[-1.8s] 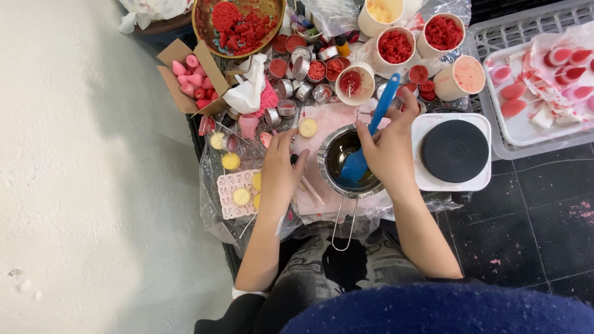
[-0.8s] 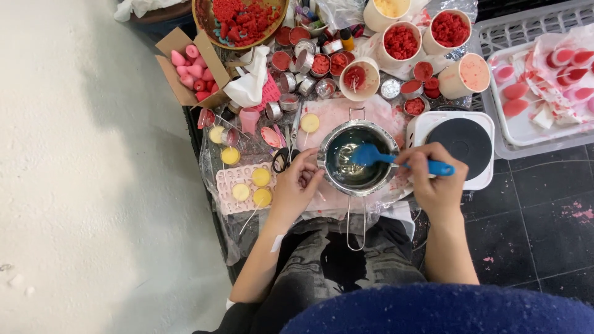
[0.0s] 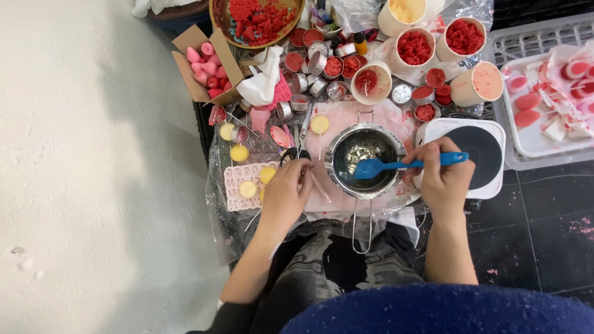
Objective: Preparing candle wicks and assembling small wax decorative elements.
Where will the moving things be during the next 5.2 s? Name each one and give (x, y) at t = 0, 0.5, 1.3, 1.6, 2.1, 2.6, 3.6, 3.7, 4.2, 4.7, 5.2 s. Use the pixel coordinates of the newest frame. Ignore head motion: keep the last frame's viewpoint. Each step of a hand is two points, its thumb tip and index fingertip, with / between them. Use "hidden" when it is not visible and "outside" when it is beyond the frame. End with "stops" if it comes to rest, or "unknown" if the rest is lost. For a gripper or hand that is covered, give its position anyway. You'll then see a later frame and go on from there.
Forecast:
blue silicone spatula: (408, 164) (397, 147) (385, 130) stops
pale yellow tealight candle: (319, 123) (292, 138) (241, 164) (212, 183) (224, 199) (231, 198) (237, 196) stops
pale yellow tealight candle: (248, 189) (248, 189) (248, 189) (248, 189) (248, 189) (248, 189) (229, 179) (222, 172) (221, 161) (214, 164) (211, 143)
bright yellow tealight candle: (239, 153) (239, 153) (239, 153) (239, 153) (239, 153) (239, 153) (239, 153) (239, 153) (239, 153) (239, 153) (248, 140)
left hand: (310, 175)/(309, 164) (311, 137)/(327, 117) (245, 180)/(238, 150) (217, 193)/(206, 171) (228, 210)/(220, 189) (234, 209)/(226, 187) (236, 189)/(226, 167) (230, 181)/(218, 162) (231, 168)/(212, 141) (226, 171)/(206, 144) (224, 152)/(205, 117)
right hand: (431, 143)/(418, 155) (406, 144)/(437, 116) (377, 154)/(429, 113) (352, 160)/(372, 130) (273, 206)/(252, 180) (274, 204)/(260, 184) (255, 153)/(252, 139) (246, 153)/(240, 141) (223, 143)/(223, 123) (218, 143)/(219, 136) (232, 124)/(230, 115)

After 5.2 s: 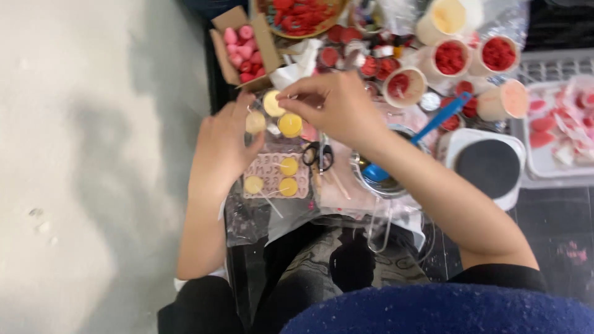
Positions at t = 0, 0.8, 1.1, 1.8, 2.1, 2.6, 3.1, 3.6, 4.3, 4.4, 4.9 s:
pale yellow tealight candle: (253, 185) (253, 185) (253, 185) (253, 185) (253, 185) (253, 185) (253, 185) (266, 173) (265, 181) stops
pale yellow tealight candle: (254, 122) (542, 116) (548, 68) (536, 84) (549, 81) outside outside hidden hidden hidden hidden
cream tealight candle: (274, 103) outside outside outside (580, 188) (580, 188) (580, 188) (580, 188) hidden hidden hidden
bright yellow tealight candle: (291, 124) outside outside outside (567, 182) stops
bright yellow tealight candle: (289, 166) (289, 166) (289, 166) (289, 166) (289, 166) (289, 166) (289, 166) (289, 166) (289, 166) (289, 166) (302, 166)
bright yellow tealight candle: (288, 186) (288, 186) (288, 186) (288, 186) (288, 186) (288, 186) (288, 186) (301, 183) (303, 189) (306, 188) (312, 182)
left hand: (262, 133)/(250, 94) (529, 123)/(547, 102) (533, 68)/(542, 56) (534, 82)/(536, 80) (550, 65)/(557, 68) (561, 53)/(587, 40) (397, 103)/(407, 72) (259, 189)/(262, 179) (247, 200)/(256, 167) (247, 203)/(253, 168) (266, 205)/(274, 179)
right hand: (285, 104)/(283, 95) outside (593, 135)/outside (577, 131)/(580, 127) (578, 152)/outside outside (402, 137)/(410, 124) (313, 195)/(313, 183) (315, 188)/(305, 181) (315, 186)/(306, 181) (327, 166)/(309, 156)

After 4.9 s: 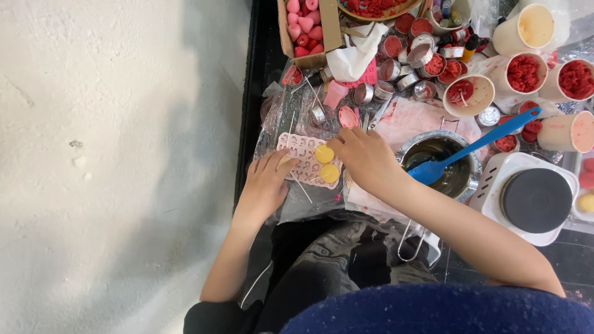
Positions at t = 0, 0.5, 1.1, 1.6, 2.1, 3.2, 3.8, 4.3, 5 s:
pale yellow tealight candle: (285, 162) (291, 163) (299, 163) (299, 162) (298, 162) (298, 164) hidden hidden hidden
bright yellow tealight candle: (324, 153) (313, 144) stops
black-handled scissors: (370, 128) (370, 128) (363, 135) (366, 122) (365, 113) hidden (358, 109) stops
wooden wick-holder stick: hidden hidden hidden hidden hidden (326, 132) (293, 161) (289, 161) (290, 166)
left hand: (281, 184)/(295, 160) (302, 180)/(309, 162) (296, 164)/(290, 159) (295, 166)/(291, 161) (294, 160)/(291, 156) (296, 163)/(294, 156) (296, 165)/(293, 155) (298, 166)/(293, 152) (297, 168)/(294, 158)
right hand: (349, 157)/(333, 144) (321, 145)/(305, 137) (356, 172)/(351, 165) (344, 151)/(357, 144) (357, 145)/(357, 143) (325, 138)/(329, 130) (296, 167)/(288, 156) (293, 167)/(286, 149) (293, 173)/(283, 153)

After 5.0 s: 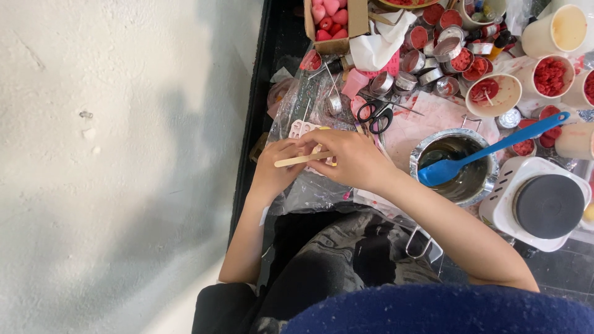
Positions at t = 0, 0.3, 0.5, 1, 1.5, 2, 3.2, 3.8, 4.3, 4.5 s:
wooden wick-holder stick: (303, 159) (306, 155) (307, 153) (307, 151) (307, 153) hidden hidden hidden (313, 147) (313, 148)
left hand: (309, 161)/(307, 150) (309, 160)/(307, 152) (310, 158)/(306, 148) (313, 158)/(308, 150) (299, 161)/(298, 151) (295, 158)/(294, 150) (303, 155)/(303, 147) (305, 154)/(305, 146) (307, 158)/(305, 148) (307, 160)/(306, 148)
right hand: (309, 166)/(300, 144) (311, 160)/(305, 143) (312, 159)/(309, 146) (314, 148)/(312, 141) (316, 152)/(316, 146) (306, 155)/(304, 142) (305, 155)/(308, 146) (309, 155)/(308, 142) (328, 151)/(323, 142) (333, 149)/(327, 141)

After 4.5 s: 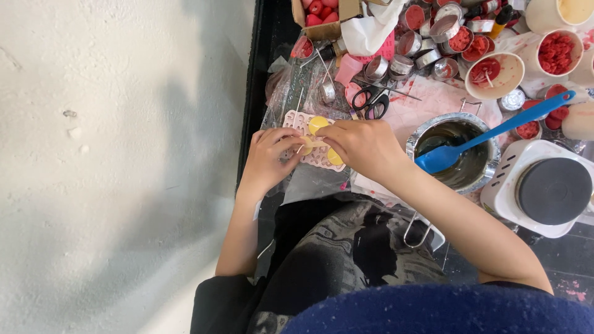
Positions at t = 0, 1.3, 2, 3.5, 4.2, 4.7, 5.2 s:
wooden stick with purple stain: hidden (356, 123) (356, 123) (351, 118) (318, 113) (317, 121) (319, 120)
left hand: (302, 156)/(300, 143) (306, 130)/(317, 113) (316, 123)/(328, 115) (315, 120)/(321, 113) (290, 130)/(297, 103) (284, 130)/(289, 117) (286, 130)/(291, 116)
right hand: (327, 143)/(320, 136) (370, 138)/(372, 134) (378, 140)/(378, 136) (365, 125)/(369, 121) (327, 120)/(325, 110) (325, 129)/(326, 106) (327, 128)/(329, 105)

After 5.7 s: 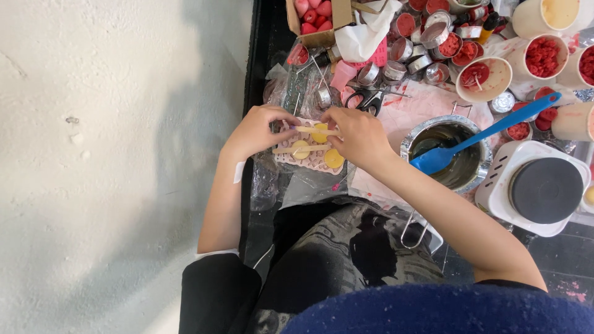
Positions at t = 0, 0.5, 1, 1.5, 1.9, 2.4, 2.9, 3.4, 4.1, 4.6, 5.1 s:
wooden wick-holder stick: hidden hidden hidden (356, 121) (357, 125) (354, 129) (355, 131) (349, 128) (329, 150) (330, 153) (329, 157)
left hand: (296, 134)/(297, 123) (298, 137)/(300, 125) (299, 136)/(300, 120) (300, 129)/(301, 118) (270, 116)/(269, 111) (309, 175)/(304, 164) (327, 170)/(328, 164) (332, 167)/(332, 162) (335, 169)/(337, 160) (334, 168)/(333, 161) (330, 175)/(326, 168)
right hand: (331, 138)/(327, 122) (334, 141)/(330, 123) (335, 140)/(335, 120) (368, 142)/(370, 138) (367, 145)/(369, 141) (368, 141)/(370, 138) (367, 144)/(369, 142) (356, 138)/(364, 132) (345, 159)/(344, 153) (342, 161)/(346, 153) (341, 165)/(345, 149)

